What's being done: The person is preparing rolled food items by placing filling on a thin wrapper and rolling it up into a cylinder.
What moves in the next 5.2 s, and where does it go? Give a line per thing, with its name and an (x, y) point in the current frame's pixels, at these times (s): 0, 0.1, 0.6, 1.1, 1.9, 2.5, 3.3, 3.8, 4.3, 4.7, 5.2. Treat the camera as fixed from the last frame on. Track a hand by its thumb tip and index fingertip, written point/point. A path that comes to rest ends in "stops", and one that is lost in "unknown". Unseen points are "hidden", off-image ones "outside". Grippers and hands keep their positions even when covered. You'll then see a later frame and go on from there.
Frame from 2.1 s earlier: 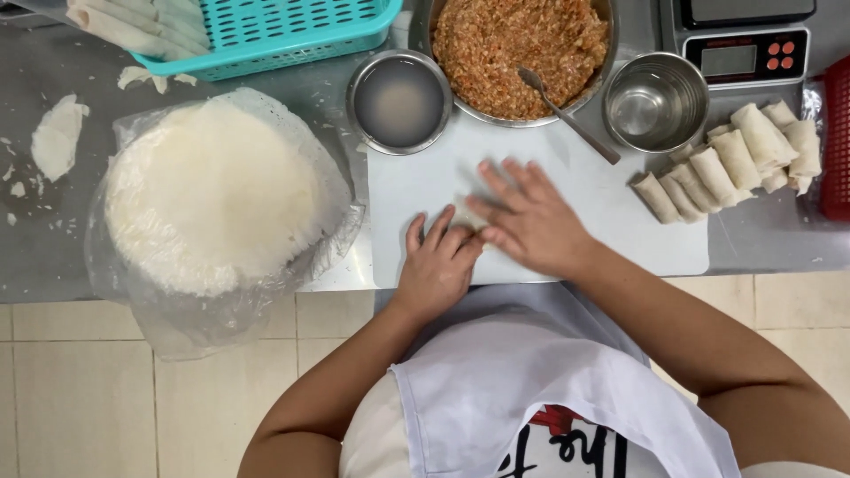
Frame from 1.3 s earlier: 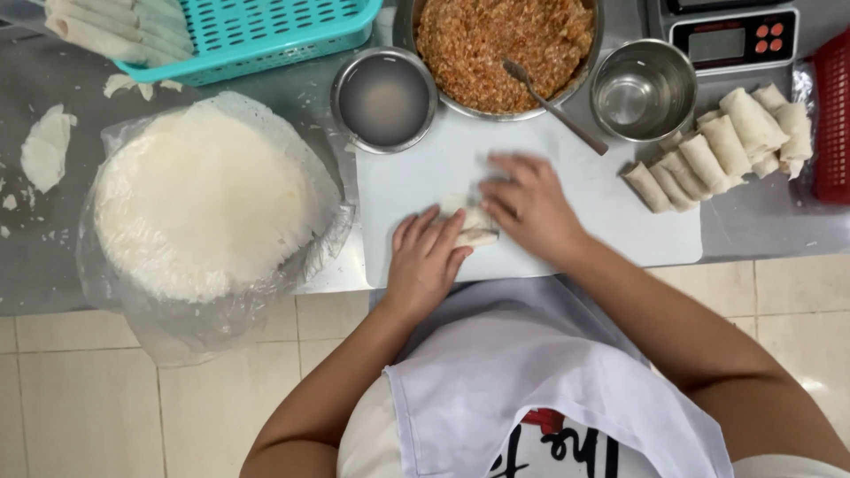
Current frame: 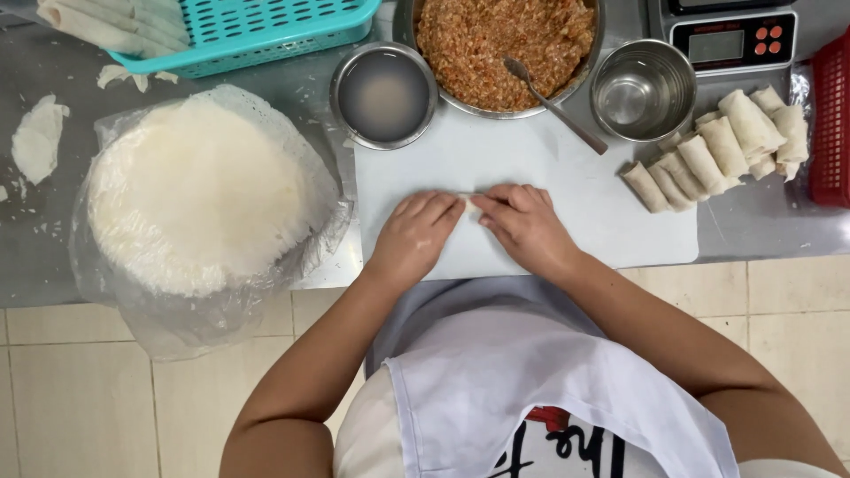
white spring roll: (469, 203) (470, 197) (485, 243) (770, 154) hidden hidden hidden hidden hidden hidden hidden
thin wrapper / spring roll: (239, 181) (239, 181) (239, 181) (239, 181) (256, 196) (478, 242) (485, 196) (486, 207) (479, 200) stops
metal fork: (552, 105) (552, 105) (552, 105) (552, 105) (552, 105) (552, 105) (541, 91) (550, 2) (565, 18) (579, 34) (564, 222)
left hand: (460, 218)/(465, 204) (455, 212)/(463, 195) (462, 250)/(468, 222) (330, 205)/(322, 185) (338, 255)/(311, 194) (430, 231)/(453, 208) (474, 250)/(463, 229) (487, 289)/(470, 251) (485, 286)/(468, 252) (481, 280)/(474, 244) (486, 267)/(492, 204)
right hand: (484, 218)/(474, 201) (479, 216)/(473, 188) (500, 253)/(495, 230) (721, 158)/(743, 134) (495, 233)/(491, 202) (518, 221)/(503, 198) (570, 121)/(564, 99) outside unknown

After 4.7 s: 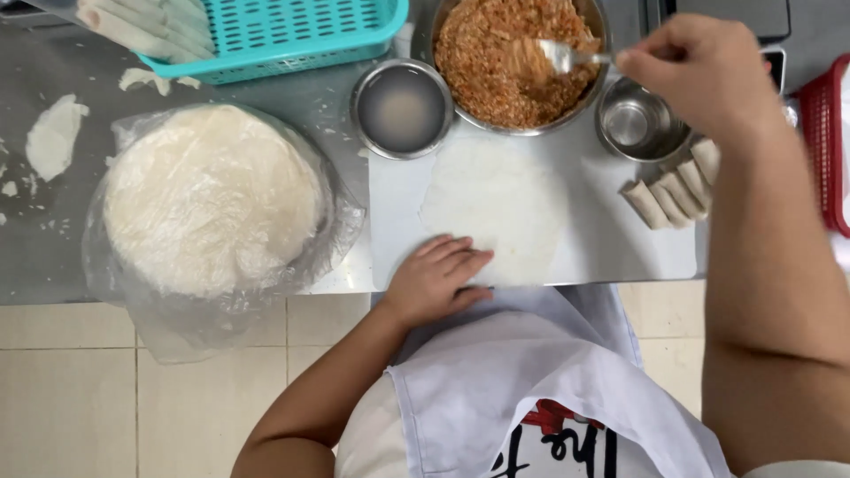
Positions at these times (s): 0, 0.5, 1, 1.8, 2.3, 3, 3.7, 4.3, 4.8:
thin wrapper / spring roll: (491, 212) (494, 214) (496, 218) (498, 214) (496, 198) (500, 201) (496, 201) (495, 202) (498, 195)
metal fork: (595, 58) (574, 235) (550, 250) (538, 76) (550, 80) stops
left hand: (492, 289)/(486, 254) (495, 278)/(504, 216) (488, 272)/(495, 216) (482, 274)/(484, 230) (477, 278)/(481, 231) (485, 239)/(491, 195) (483, 249)/(493, 215) (468, 236)/(477, 207) (464, 220)/(459, 188)
right hand: (619, 64)/(633, 74) (592, 240)/(608, 233) (569, 246)/(583, 245) (567, 117)/(539, 90) (526, 233)/(532, 219) (539, 213)/(528, 197) (506, 248)/(498, 221) (532, 220)/(526, 218) (486, 233)/(479, 216)

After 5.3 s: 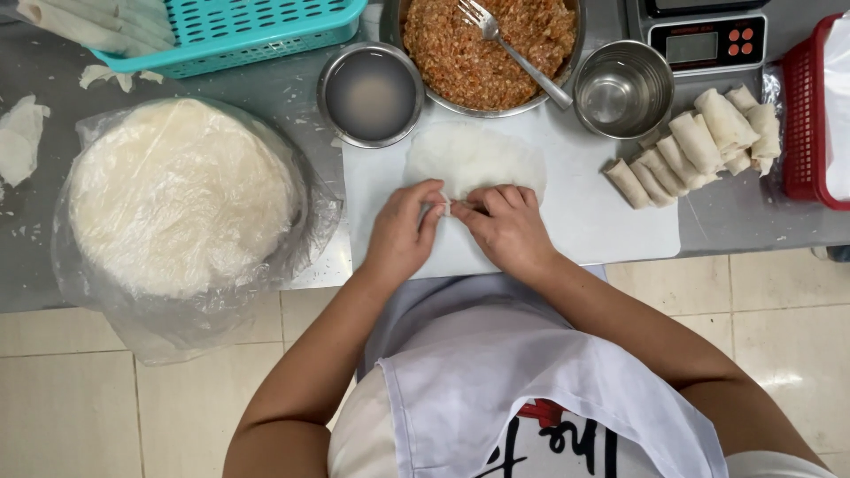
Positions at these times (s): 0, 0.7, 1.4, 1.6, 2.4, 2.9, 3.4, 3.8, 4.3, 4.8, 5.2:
thin wrapper / spring roll: (473, 175) (487, 175) (471, 176) (471, 174) (463, 191) (463, 180) (464, 177) (465, 177) (460, 195) (454, 214) (452, 217)
left hand: (441, 209)/(440, 185) (473, 209)/(475, 178) (469, 214)/(474, 175) (471, 213)/(485, 187) (464, 232)/(467, 212) (462, 200)/(458, 196) (470, 213)/(469, 201) (466, 204)/(469, 191) (459, 199)/(466, 197) (459, 242)/(461, 234) (457, 247)/(460, 235)
right hand: (467, 217)/(456, 212) (525, 215)/(516, 199) (490, 222)/(482, 200) (492, 220)/(485, 198) (490, 229)/(475, 213) (489, 204)/(479, 199) (482, 210)/(477, 202) (483, 204)/(478, 192) (429, 150)/(424, 116) (489, 198)/(469, 184) (480, 236)/(465, 201)

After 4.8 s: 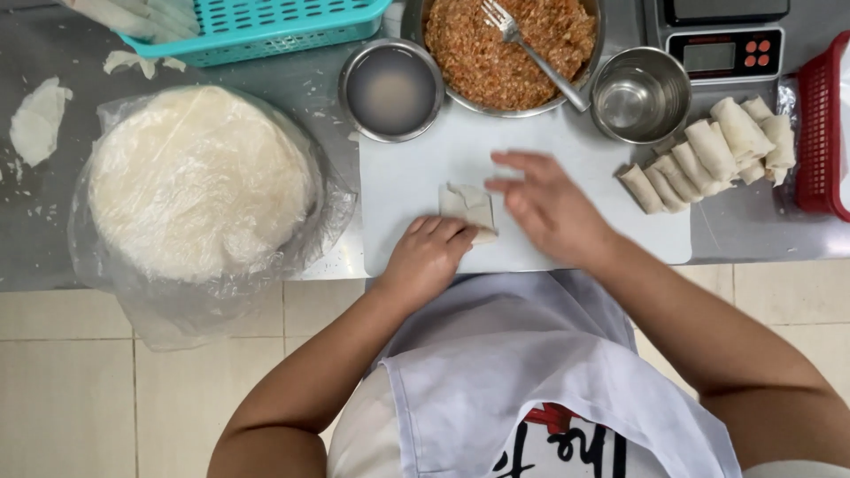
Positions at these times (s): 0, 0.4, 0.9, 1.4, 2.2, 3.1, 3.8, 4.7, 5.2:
left hand: (472, 241)/(474, 234) (470, 247)/(473, 235) (469, 245)/(475, 230) (471, 246)/(476, 230) (470, 244)/(471, 230) (470, 243)/(474, 224) (471, 245)/(475, 223) (461, 229)/(459, 210) (456, 199)/(450, 198)
right hand: (506, 197)/(485, 183) (493, 237)/(479, 202) (443, 119)/(410, 106) (481, 233)/(461, 197) (463, 214)/(448, 184) (518, 226)/(504, 195) (509, 224)/(494, 205) (490, 231)/(481, 221) (482, 203)/(482, 194)

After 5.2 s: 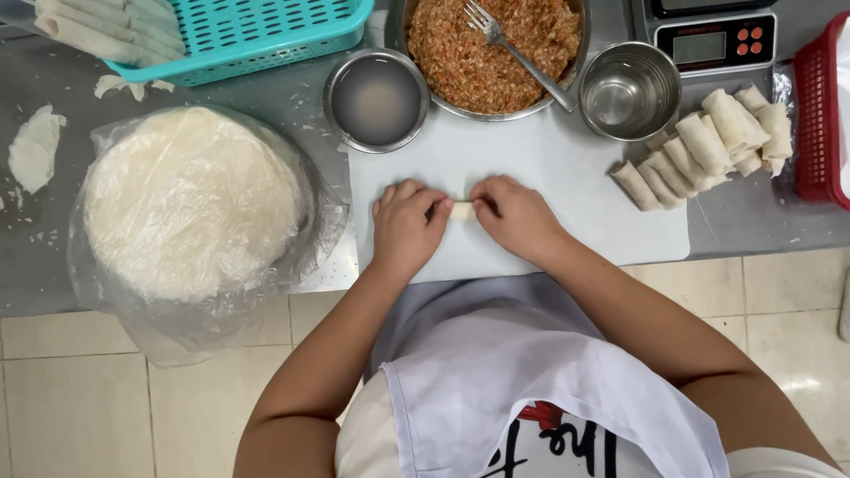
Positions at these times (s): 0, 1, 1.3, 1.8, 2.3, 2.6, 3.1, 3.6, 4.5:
thin wrapper / spring roll: (462, 210) (462, 196) (461, 194) (463, 192) (463, 198) (464, 196) stops
left hand: (449, 203)/(444, 202) (450, 196)/(452, 181) (449, 201)/(454, 178) (447, 202)/(449, 178) (447, 201)/(447, 176) (449, 203)/(448, 178) (451, 205)/(448, 178) (452, 206)/(451, 181) (454, 210)/(442, 167)
right hand: (476, 205)/(476, 196) (476, 192)/(473, 179) (469, 207)/(465, 175) (474, 200)/(475, 178) stops

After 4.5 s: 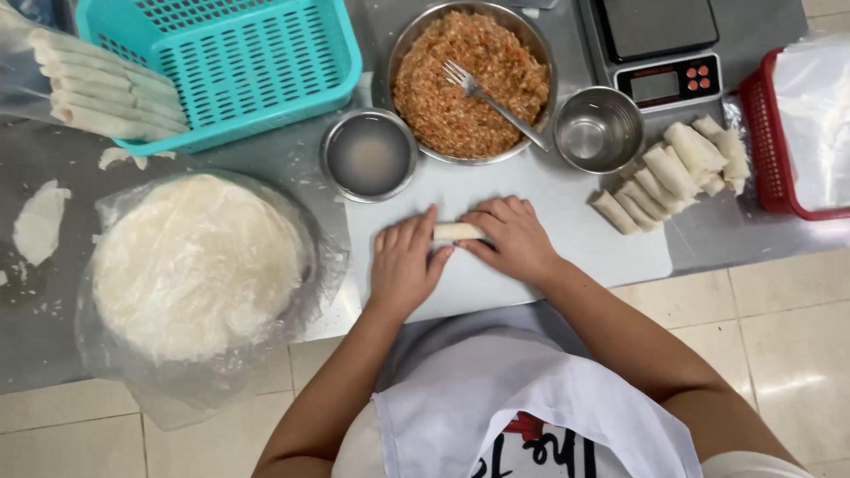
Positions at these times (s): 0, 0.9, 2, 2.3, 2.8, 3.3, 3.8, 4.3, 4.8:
thin wrapper / spring roll: (458, 231) (687, 162) stops
small clear plastic bag: (817, 126) (817, 126) (817, 126) (817, 126) (817, 126) (840, 129) (831, 119) outside (543, 304)
left hand: (449, 249)/(434, 210) (448, 246)/(438, 210) (475, 283)/(483, 266) (344, 207)/(330, 176) (522, 308)/(540, 285) (507, 298)/(509, 283) (505, 296)/(507, 280) (510, 299)/(513, 271) (522, 298)/(549, 266)
right hand: (464, 245)/(464, 220) (593, 220)/(583, 207) (538, 244)/(505, 212) (493, 285)/(485, 267) (582, 241)/(531, 218) (810, 167)/(814, 162) (805, 153)/(801, 154) outside (557, 315)/(546, 291)

